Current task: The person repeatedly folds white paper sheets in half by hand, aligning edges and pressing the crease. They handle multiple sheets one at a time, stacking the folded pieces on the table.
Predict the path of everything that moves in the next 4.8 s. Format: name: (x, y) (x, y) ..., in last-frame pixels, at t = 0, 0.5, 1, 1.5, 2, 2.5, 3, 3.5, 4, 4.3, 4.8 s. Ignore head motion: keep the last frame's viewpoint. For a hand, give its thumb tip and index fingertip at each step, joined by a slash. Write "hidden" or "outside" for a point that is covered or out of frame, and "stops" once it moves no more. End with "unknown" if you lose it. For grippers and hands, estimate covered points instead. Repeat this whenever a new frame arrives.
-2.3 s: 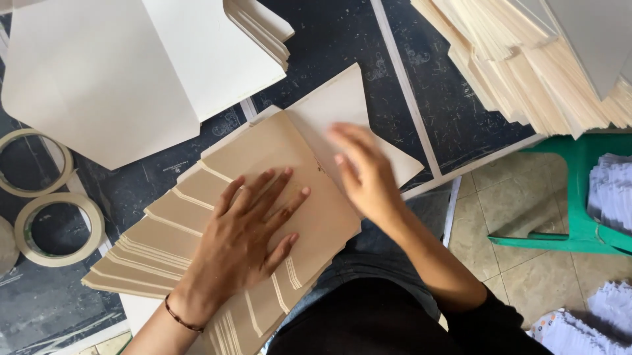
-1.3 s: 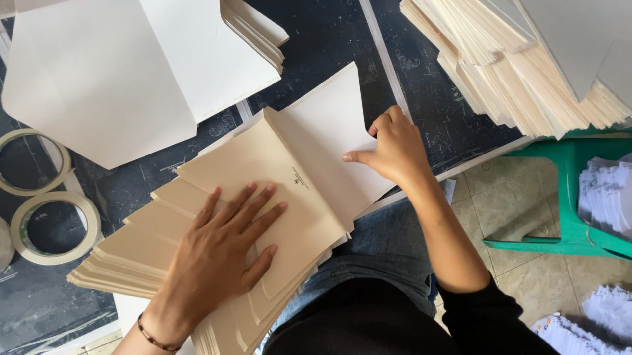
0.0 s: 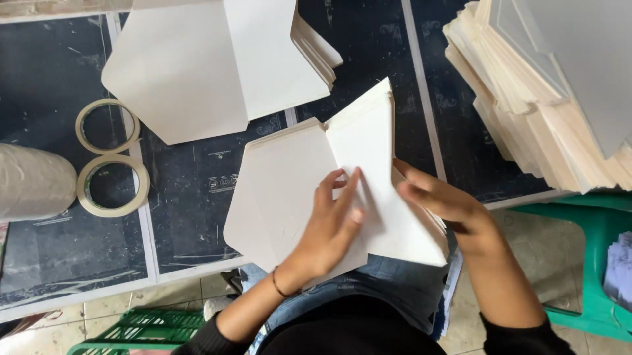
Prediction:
batch of white and cream envelope blanks: (338, 187) (327, 162) (274, 107) (225, 57) stops
thin batch of white and cream envelope blanks: (367, 135) (367, 135) (367, 135) (340, 180) (337, 179) (325, 184) (335, 185) (324, 191) stops
left hand: (357, 212)/(354, 172) (208, 321)/(200, 266) (301, 203)/(304, 176) (332, 218)/(335, 189) (334, 218)/(335, 191) (274, 192)/(259, 155) (354, 215)/(354, 189) (333, 225)/(319, 195) (331, 226)/(315, 195) (280, 201)/(251, 169) (350, 218)/(359, 184)
right hand: (392, 195)/(363, 164) (418, 195)/(406, 182) unknown

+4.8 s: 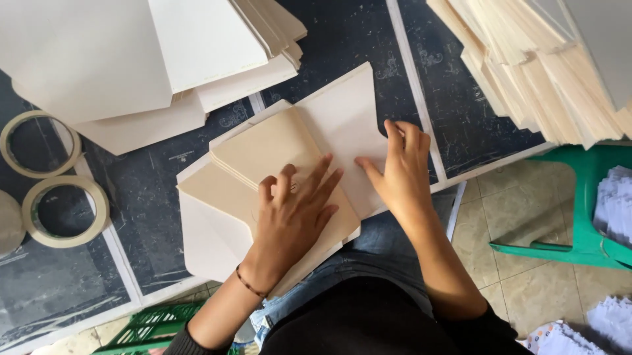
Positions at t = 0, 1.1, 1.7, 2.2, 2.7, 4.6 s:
thin batch of white and cream envelope blanks: (301, 177) (273, 195) (260, 207) (314, 185) (239, 78) hidden
thick stack of creased envelope blanks: (190, 110) (190, 110) (190, 110) (190, 110) (190, 110) (343, 193)
left hand: (335, 205)/(340, 169) (310, 218)/(297, 190) (205, 237)/(199, 217) (316, 217)/(325, 166) (115, 267)/(100, 241) (132, 261)/(63, 159)
right hand: (358, 158)/(386, 121) (307, 176)/(302, 129) (269, 192)/(280, 146) (341, 201)/(344, 163) (345, 79)/(356, 66) (574, 187)/(519, 125)

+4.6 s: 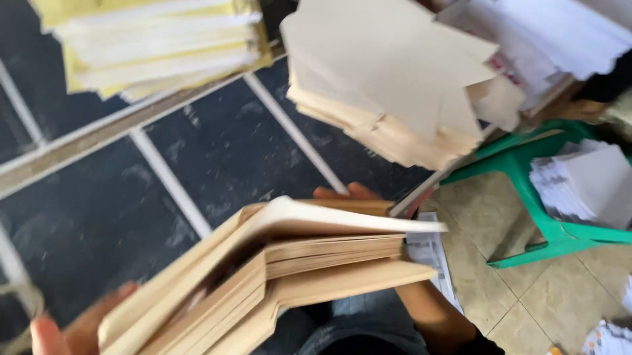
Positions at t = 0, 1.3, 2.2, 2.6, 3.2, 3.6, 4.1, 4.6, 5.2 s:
thick stack of creased envelope blanks: (272, 271) (269, 248) (273, 238) (281, 252) (269, 242) (253, 232) (134, 174) (158, 221) (174, 235)
left hand: outside/(27, 319) (229, 352)/(75, 309) (220, 317)/(113, 295) (221, 331)/(93, 307) (207, 290)/(154, 267) (266, 230)/(203, 234) (25, 272)/(45, 278) (213, 332)/(222, 324) (187, 232)/(138, 202)
right hand: (413, 210)/(356, 184) (349, 246)/(349, 180) (347, 266)/(416, 228) (299, 307)/(271, 203) (281, 258)/(283, 219) (304, 233)/(297, 173) (284, 222)/(286, 163) (229, 224)/(232, 181) (252, 224)/(237, 179)

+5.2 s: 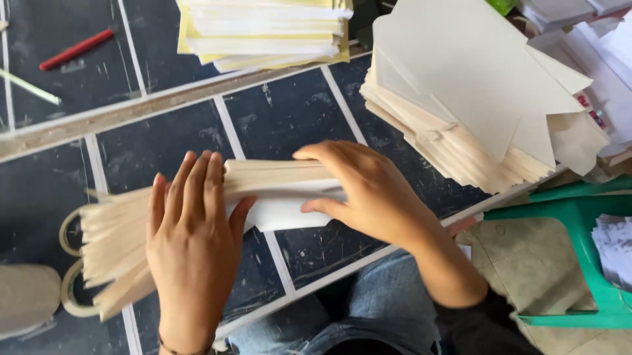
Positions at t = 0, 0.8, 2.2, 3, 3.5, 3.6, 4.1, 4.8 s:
thick stack of creased envelope blanks: (232, 197) (215, 260) (288, 295) (287, 294) (290, 292) (290, 300) (281, 299) (281, 299)
small bunch of white envelope blanks: hidden hidden hidden hidden hidden hidden (295, 311) (285, 299)
left hand: (251, 195)/(218, 158) (235, 237)/(195, 232) (283, 253)/(280, 239) (278, 246)/(279, 247) (312, 280)/(290, 253) (316, 278)/(291, 253) (287, 239)/(288, 243) (287, 235)/(287, 239)
right hand: (305, 204)/(305, 159) (314, 226)/(319, 195) (314, 233)/(306, 225) (312, 227)/(317, 247) (328, 258)/(315, 243) (326, 263)/(317, 246) (378, 262)/(383, 250) (309, 315)/(322, 248)

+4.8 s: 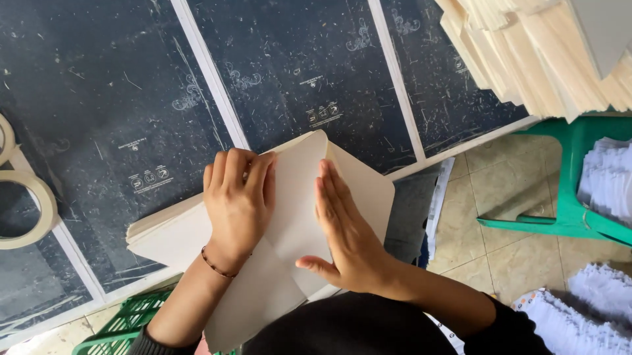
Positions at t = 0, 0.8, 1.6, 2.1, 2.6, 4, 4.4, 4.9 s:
left hand: (268, 159)/(268, 164) (272, 158)/(270, 161) (294, 178)/(312, 165) (297, 175)/(314, 157) (320, 198)/(360, 201) (343, 203)/(362, 207) (322, 224)/(360, 208) (328, 221)/(354, 207)
right hand: (297, 261)/(316, 183) (372, 191)/(376, 186) (369, 176)/(393, 173) (339, 191)/(342, 192) (367, 203)/(375, 169) (391, 249)/(391, 245) (384, 249)/(384, 248) (403, 241)/(395, 231)

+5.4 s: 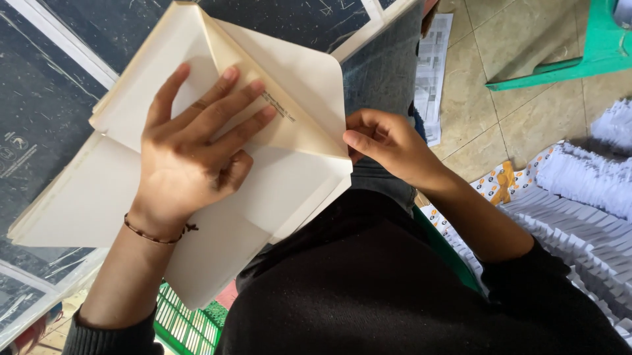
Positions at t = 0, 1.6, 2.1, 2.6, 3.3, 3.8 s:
thick stack of creased envelope blanks: (193, 168) (193, 168) (163, 152) (175, 148) (190, 152) (188, 150)
small bunch of white envelope blanks: (197, 182) outside outside stops
right hand: (345, 136)/(337, 136) outside outside (244, 21)/outside outside outside

